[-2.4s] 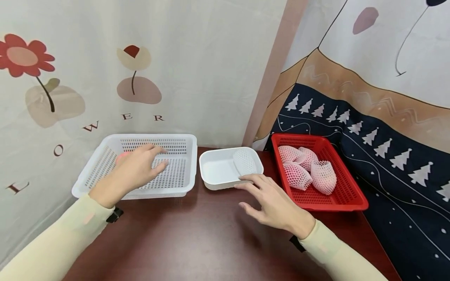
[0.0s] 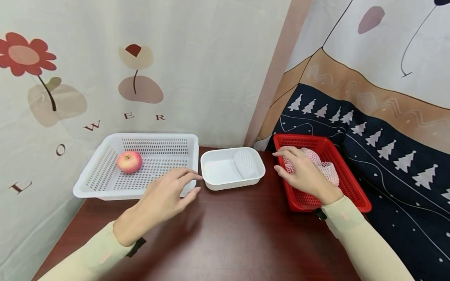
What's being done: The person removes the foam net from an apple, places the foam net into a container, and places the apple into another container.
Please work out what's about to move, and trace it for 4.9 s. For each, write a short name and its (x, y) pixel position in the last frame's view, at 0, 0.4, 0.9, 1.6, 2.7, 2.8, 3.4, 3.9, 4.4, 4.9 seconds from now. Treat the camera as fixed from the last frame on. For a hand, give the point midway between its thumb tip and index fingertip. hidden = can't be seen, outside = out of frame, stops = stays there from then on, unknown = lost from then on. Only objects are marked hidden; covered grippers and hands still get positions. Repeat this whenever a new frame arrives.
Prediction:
deep pink-red apple: (300, 178) (300, 178) (300, 178) (300, 178) (301, 180) (301, 180) (299, 178) (297, 172) (296, 168) (297, 167)
white foam net: (301, 179) (301, 179) (301, 179) (301, 179) (302, 183) (302, 183) (299, 180) (296, 173) (295, 169) (296, 168)
left hand: (193, 185) (197, 185) (202, 187) (210, 189) (218, 193) (219, 193) (221, 191) (222, 191) (225, 189) (232, 187)
right hand: (269, 162) (276, 156) (280, 152) (285, 168) (283, 174) (283, 175) (283, 172) (284, 169) (288, 166) (290, 164)

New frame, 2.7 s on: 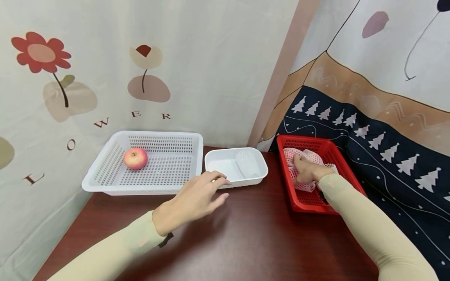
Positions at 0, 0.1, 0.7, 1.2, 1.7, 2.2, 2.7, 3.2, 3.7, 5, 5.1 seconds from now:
deep pink-red apple: (303, 179) (304, 179) (302, 176) (300, 170) (299, 167) (299, 165) (296, 164) (286, 167) (278, 171) (257, 178) (255, 179)
white foam net: (304, 181) (304, 181) (302, 177) (299, 170) (298, 167) (299, 165) (295, 164) (284, 167) (276, 171) (254, 178) (252, 179)
left hand: (221, 191) (223, 190) (225, 189) (225, 188) (229, 186) (235, 185) (240, 184) (242, 183) (241, 183) (234, 177) (233, 178)
right hand: (286, 174) (286, 176) (286, 172) (287, 169) (291, 167) (292, 164) (288, 164) (278, 166) (270, 171) (248, 179) (246, 179)

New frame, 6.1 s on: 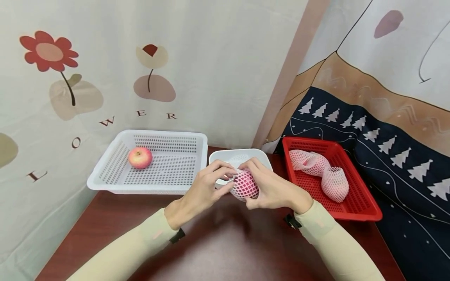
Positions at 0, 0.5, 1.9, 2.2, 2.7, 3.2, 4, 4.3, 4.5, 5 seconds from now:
deep pink-red apple: (245, 185) (243, 187) (237, 189) (235, 188) (232, 187) (231, 185) (227, 185) stops
white foam net: (244, 185) (242, 187) (237, 189) (236, 189) (234, 188) stops
left hand: (230, 180) (227, 184) (224, 190) (223, 190) (222, 190) (221, 189) stops
right hand: (236, 186) (233, 187) (226, 184) (226, 185) (225, 186) (226, 185) (231, 185) (232, 185) (232, 184) (237, 185)

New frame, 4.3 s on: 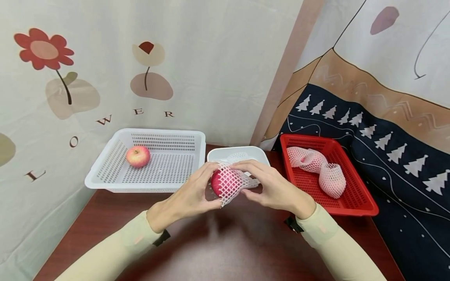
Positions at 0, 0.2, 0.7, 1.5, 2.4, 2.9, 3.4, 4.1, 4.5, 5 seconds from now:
deep pink-red apple: (225, 183) (224, 182) (224, 182) (223, 182) (218, 182) (216, 182) (214, 181) (213, 179) stops
white foam net: (232, 183) (232, 183) (231, 183) (230, 183) (229, 183) (230, 182) (231, 181) (236, 180) (240, 181) (244, 179)
left hand: (217, 186) (217, 186) (216, 186) (216, 186) (212, 185) (212, 184) (212, 184) (211, 182) stops
right hand: (230, 182) (230, 182) (235, 183) (237, 186) (240, 185) (241, 184) (243, 183) (248, 180) (252, 179) (256, 176)

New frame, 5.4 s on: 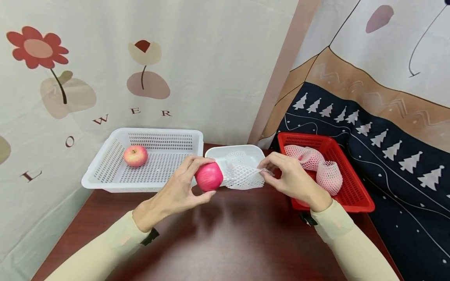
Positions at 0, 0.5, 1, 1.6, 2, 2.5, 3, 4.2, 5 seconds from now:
white foam net: (243, 176) (245, 171) (246, 165) (244, 156) (240, 153) (232, 155) (223, 160) (222, 162) (222, 164)
right hand: (255, 173) (257, 168) (257, 162) (254, 155) (248, 152) (238, 152) (228, 155) (229, 162) (229, 162)

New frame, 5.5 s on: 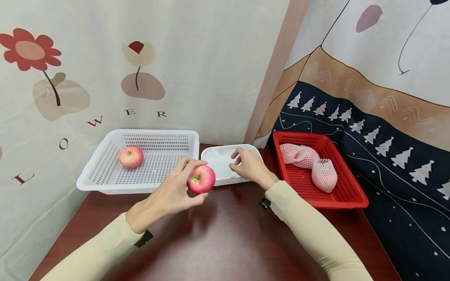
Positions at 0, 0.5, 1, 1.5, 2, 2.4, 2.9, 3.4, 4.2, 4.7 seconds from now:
deep pink-red apple: (201, 179) (200, 178) (199, 176) (197, 171) (191, 163) (189, 156) (185, 148) (183, 142) (171, 137) (162, 137)
left hand: (200, 181) (199, 180) (198, 177) (195, 173) (190, 164) (187, 157) (183, 149) (180, 143) (167, 138) (157, 139)
right hand: (225, 162) (226, 163) (227, 166) (230, 170) (231, 172) (232, 173) (234, 174) (237, 175) (241, 174) (247, 172)

